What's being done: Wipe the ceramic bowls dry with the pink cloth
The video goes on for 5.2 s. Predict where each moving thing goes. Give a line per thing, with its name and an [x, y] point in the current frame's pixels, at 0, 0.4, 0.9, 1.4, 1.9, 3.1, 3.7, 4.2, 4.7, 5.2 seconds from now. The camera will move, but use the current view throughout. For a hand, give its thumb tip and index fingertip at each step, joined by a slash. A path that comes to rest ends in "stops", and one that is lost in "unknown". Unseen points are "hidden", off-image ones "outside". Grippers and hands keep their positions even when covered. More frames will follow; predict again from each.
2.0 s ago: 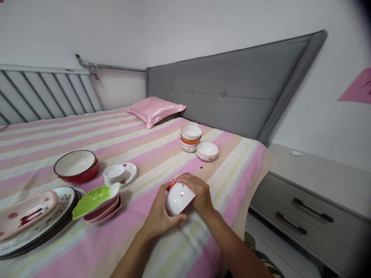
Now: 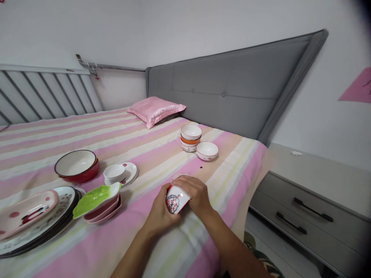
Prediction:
left hand: [177, 212]/[177, 185] [177, 212]/[176, 186] [182, 211]/[175, 185] [176, 212]/[177, 184] [176, 212]/[176, 185] [175, 213]/[177, 186] [176, 213]/[177, 185] [187, 214]/[176, 182] [174, 214]/[176, 185] [173, 214]/[175, 184]
right hand: [181, 186]/[173, 183] [186, 184]/[178, 179] [188, 183]/[180, 178] [179, 187]/[170, 185] [186, 184]/[177, 180] [182, 184]/[175, 182] [186, 185]/[179, 179] [184, 186]/[176, 182] [182, 184]/[174, 181] [185, 186]/[175, 180]

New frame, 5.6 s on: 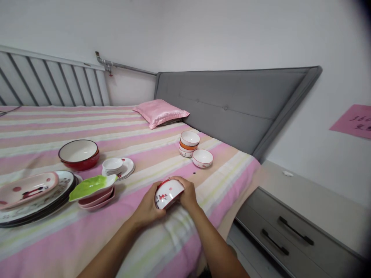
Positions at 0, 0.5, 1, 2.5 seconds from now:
white ceramic bowl with red rim and cartoon print: [168, 193] [170, 193] [168, 201] [167, 200]
right hand: [178, 189]/[170, 179] [179, 189]/[173, 179] [173, 189]/[165, 186] [176, 189]/[166, 184]

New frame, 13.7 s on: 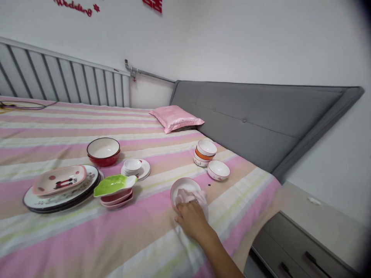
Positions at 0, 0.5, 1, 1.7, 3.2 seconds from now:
white ceramic bowl with red rim and cartoon print: [185, 193] [185, 193] [185, 193] [187, 193] [194, 212]
pink cloth: [193, 198] [194, 198] [185, 194] [193, 195] [195, 199]
right hand: [178, 217]/[180, 213] [178, 217]/[180, 212] [187, 199]/[181, 196] [199, 199]/[202, 192] [205, 202]/[197, 197]

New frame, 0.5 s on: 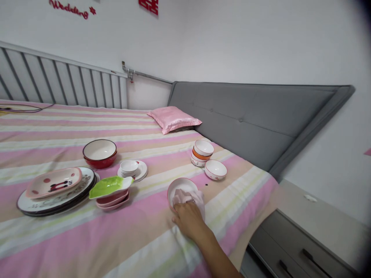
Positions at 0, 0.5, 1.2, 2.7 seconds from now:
white ceramic bowl with red rim and cartoon print: [182, 194] [182, 194] [183, 193] [190, 212]
pink cloth: [190, 198] [180, 194] [190, 195] [191, 200]
right hand: [174, 217]/[177, 213] [182, 200]/[177, 196] [195, 200]/[199, 192] [201, 202]/[194, 197]

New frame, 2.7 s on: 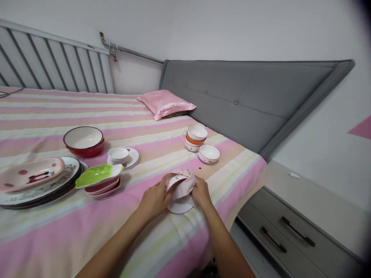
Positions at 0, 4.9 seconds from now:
pink cloth: [182, 184] [173, 180]
left hand: [168, 193]/[173, 177] [187, 211]/[181, 188]
right hand: [193, 185]/[185, 181] [182, 173]/[178, 175]

